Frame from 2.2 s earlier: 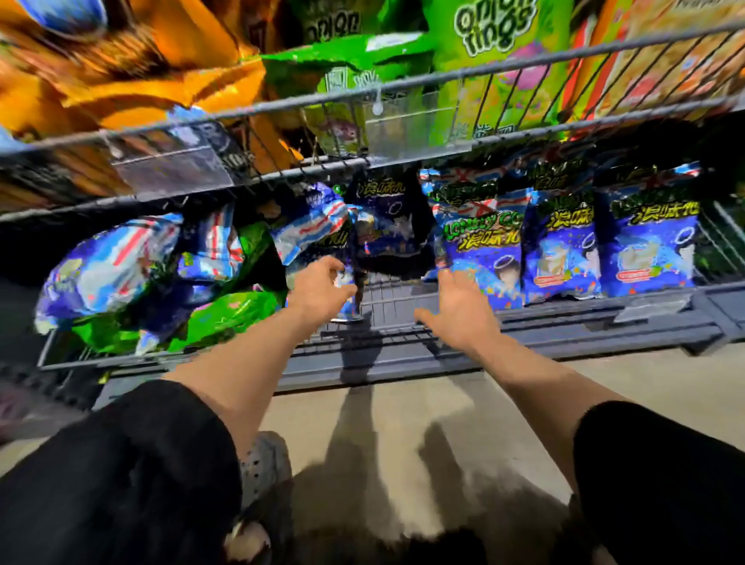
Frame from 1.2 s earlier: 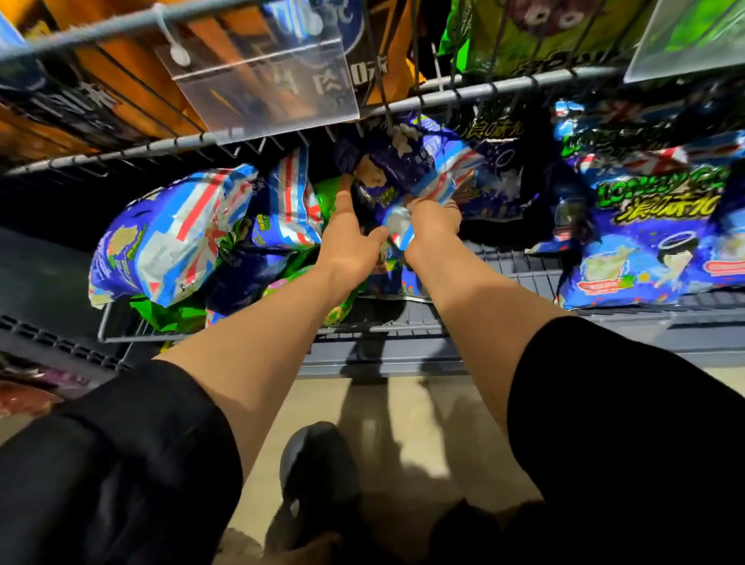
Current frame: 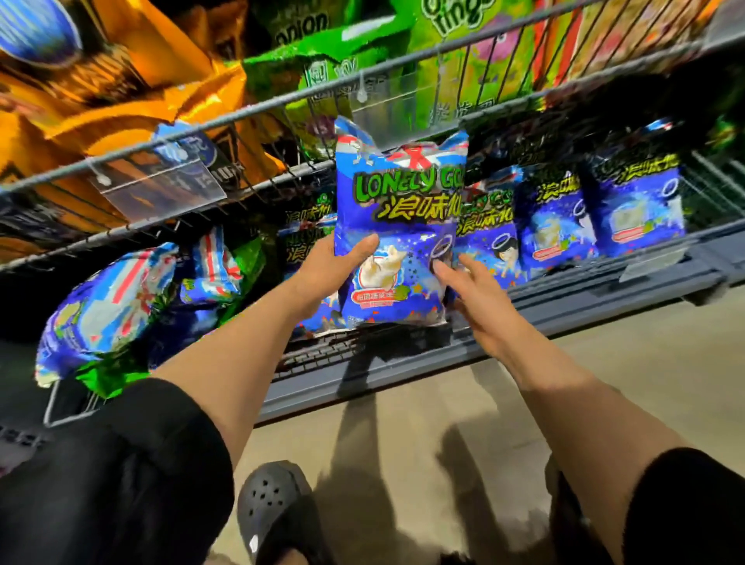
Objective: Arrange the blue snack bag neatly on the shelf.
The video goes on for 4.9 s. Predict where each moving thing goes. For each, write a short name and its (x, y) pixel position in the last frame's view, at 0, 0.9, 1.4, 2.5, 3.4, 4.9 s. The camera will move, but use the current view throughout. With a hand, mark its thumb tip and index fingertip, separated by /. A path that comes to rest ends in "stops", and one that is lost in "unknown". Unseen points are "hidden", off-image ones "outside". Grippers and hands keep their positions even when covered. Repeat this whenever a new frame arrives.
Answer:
blue Lonely God snack bag: (397, 231) (379, 244) (385, 235) (384, 233) (378, 194) (378, 194)
blue Lonely God snack bag: (107, 310) (107, 310) (107, 310) (107, 310) (120, 299) (376, 303)
left hand: (379, 240)/(380, 246) (339, 300)/(301, 260) (349, 299)/(314, 251) (354, 296)/(326, 259) (147, 355)/(71, 302) (300, 232)/(324, 251)
right hand: (429, 267)/(438, 260) (378, 245)/(424, 222) (377, 254)/(406, 220) (370, 284)/(374, 239) (159, 336)/(154, 265) (376, 249)/(380, 255)

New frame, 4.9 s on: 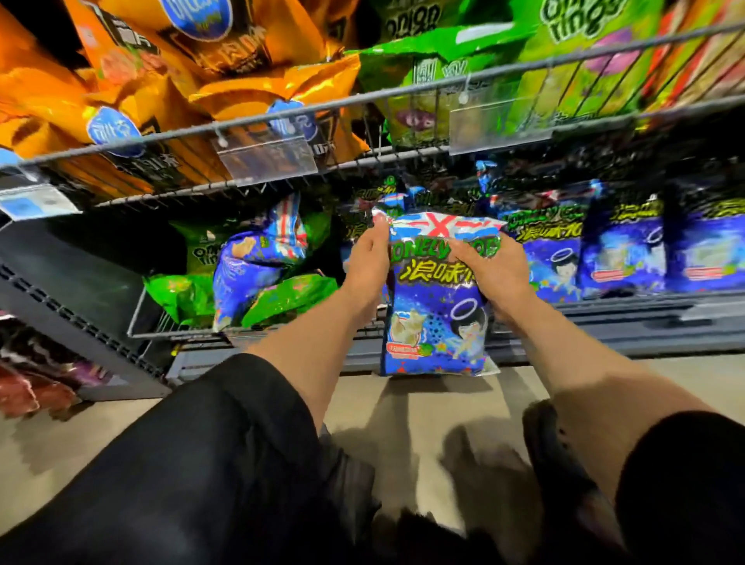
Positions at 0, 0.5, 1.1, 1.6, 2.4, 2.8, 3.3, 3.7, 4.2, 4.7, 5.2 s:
blue Lonely God snack bag: (438, 294) (460, 286) (443, 234) (453, 255) (477, 254) (463, 255) stops
blue Lonely God snack bag: (258, 259) (258, 259) (258, 259) (258, 259) (258, 259) (258, 259) (270, 245) (259, 233) (289, 264) (372, 316) (384, 268)
left hand: (387, 217)/(403, 237) (467, 272)/(425, 249) (456, 213)/(412, 216) (450, 264)/(428, 247) (400, 272)/(392, 256) (289, 287)/(251, 265) (276, 286)/(238, 243) (256, 265)/(234, 223) (292, 274)/(272, 228) (360, 290)/(361, 290) (379, 243)/(358, 240)
right hand: (452, 244)/(455, 251) (457, 258)/(493, 243) (439, 251)/(492, 204) (495, 271)/(518, 240) (445, 280)/(471, 248) (328, 276)/(343, 237) (305, 253)/(299, 248) (283, 251)/(309, 224) (319, 238)/(349, 213) (370, 265)/(395, 263) (385, 274)/(415, 239)

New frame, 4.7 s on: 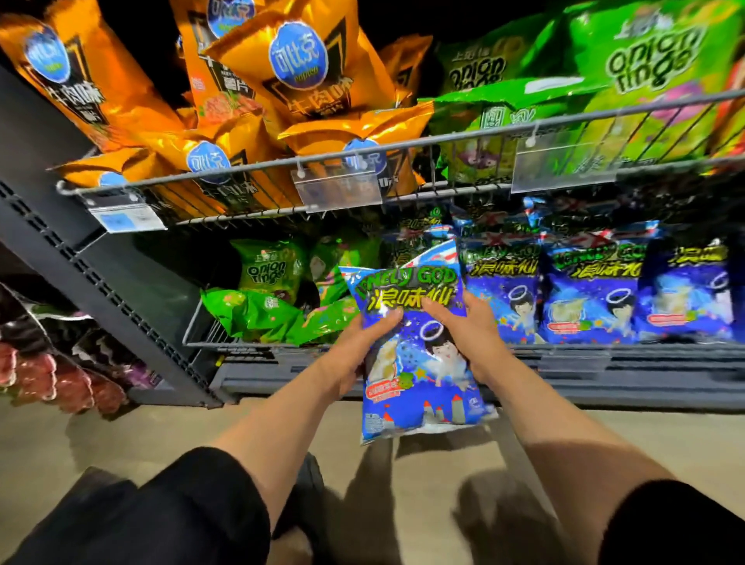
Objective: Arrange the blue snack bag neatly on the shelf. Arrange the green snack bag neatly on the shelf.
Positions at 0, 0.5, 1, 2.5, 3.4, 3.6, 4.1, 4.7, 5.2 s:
blue Lonely God snack bag: (417, 344) (427, 295) (426, 275) (393, 282) stops
green onion rings bag: (326, 322) (326, 322) (343, 316) (316, 317) (308, 320) (289, 339) (289, 339) hidden hidden
green onion rings bag: (342, 263) (342, 263) (342, 263) (314, 270) (281, 270) (259, 284) (243, 304) (291, 316) (318, 307)
left hand: (406, 317)/(405, 317) (425, 272)/(402, 268) (377, 326)/(353, 290) (306, 287)/(293, 274) (228, 277)/(254, 241) (199, 273)/(224, 246) (200, 276)/(224, 260) (261, 330)/(259, 308) (283, 310)/(283, 296)
right hand: (417, 294)/(437, 293) (428, 303)/(458, 271) (438, 293)/(466, 268) (332, 289)/(335, 278) (325, 297)/(335, 279) (281, 323)/(315, 258) (251, 333)/(275, 281) (319, 314)/(318, 308) (307, 353)/(345, 305)

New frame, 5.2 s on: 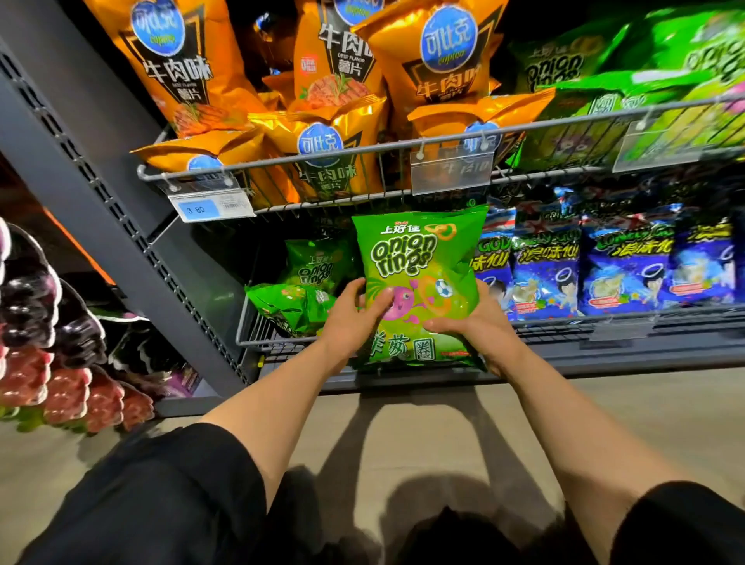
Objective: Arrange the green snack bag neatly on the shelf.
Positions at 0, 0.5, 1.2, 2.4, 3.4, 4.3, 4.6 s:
green onion rings bag: hidden (394, 305) (362, 280) (381, 273) (384, 265) (388, 239) (389, 229)
green onion rings bag: (419, 288) (474, 283) (454, 266) (454, 266) (441, 267) (397, 272) (398, 280)
left hand: (391, 291)/(376, 281) (393, 338)/(363, 284) (328, 257)/(328, 259) (383, 304)/(349, 275) (381, 283)/(366, 283) (391, 273)/(364, 251) (390, 306)/(386, 293)
right hand: (421, 331)/(443, 284) (469, 319)/(519, 284) (458, 295)/(497, 264) (453, 298)/(483, 278) (450, 299)/(475, 276) (408, 285)/(434, 273) (406, 295)/(426, 273)

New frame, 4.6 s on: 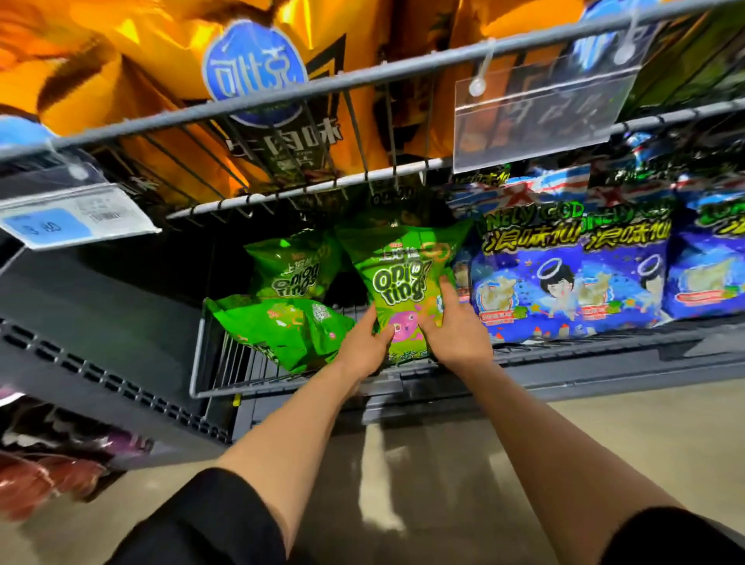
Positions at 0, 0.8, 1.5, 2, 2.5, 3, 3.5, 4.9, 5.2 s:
green onion rings bag: (283, 330) (259, 359) (268, 326) (244, 310) (202, 354) (185, 450) (184, 440) (173, 420) (181, 418)
green onion rings bag: (293, 269) (293, 269) (293, 269) (302, 289) (309, 307) (317, 324) (298, 312) (279, 308) (284, 306)
left hand: (397, 326)/(388, 305) (219, 397)/(205, 370) (251, 366)/(220, 354) (265, 345)/(199, 304) (226, 389)/(160, 338) (206, 451)/(133, 432) (214, 444)/(139, 443) (209, 429)/(137, 430) (221, 429)/(146, 433)
right hand: (419, 311)/(443, 274) (299, 389)/(325, 307) (313, 307)/(331, 339) (305, 259)/(322, 286) (262, 265)/(275, 299) (321, 342)/(327, 338) (271, 365)/(325, 305) (286, 342)/(341, 307) (272, 338)/(325, 302)

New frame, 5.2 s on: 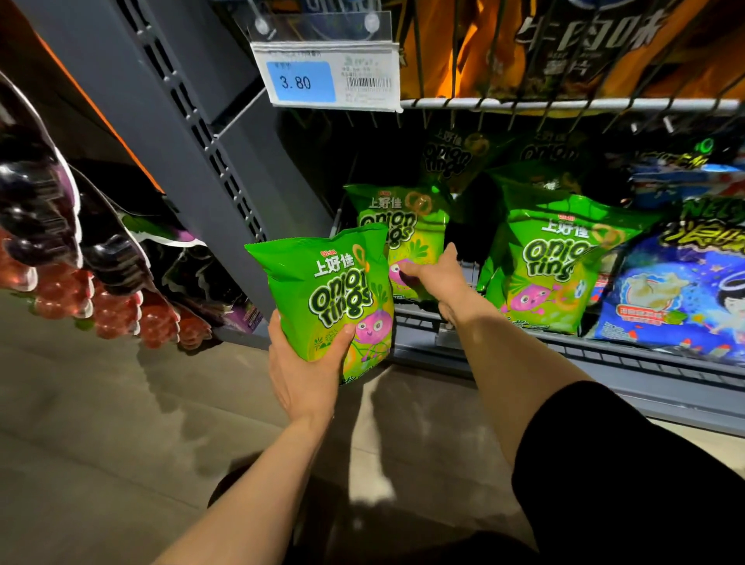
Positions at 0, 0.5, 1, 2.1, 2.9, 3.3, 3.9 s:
green onion rings bag: (331, 303) (329, 302) (395, 319) (535, 312) (395, 238) (391, 227) (372, 209)
green onion rings bag: (399, 239) (387, 237) (482, 229) (664, 258) (688, 271) stops
left hand: (352, 326)/(285, 308) (349, 324)/(291, 306) (418, 351)/(359, 319) (560, 338)/(494, 306) (395, 241)/(379, 239) (370, 240)/(359, 226) (364, 230)/(347, 219)
right hand: (396, 263)/(448, 245) (427, 234)/(428, 260) (549, 232)/(537, 269) (729, 252)/outside (435, 214)/(462, 212) (437, 218)/(438, 241) (446, 206)/(451, 210)

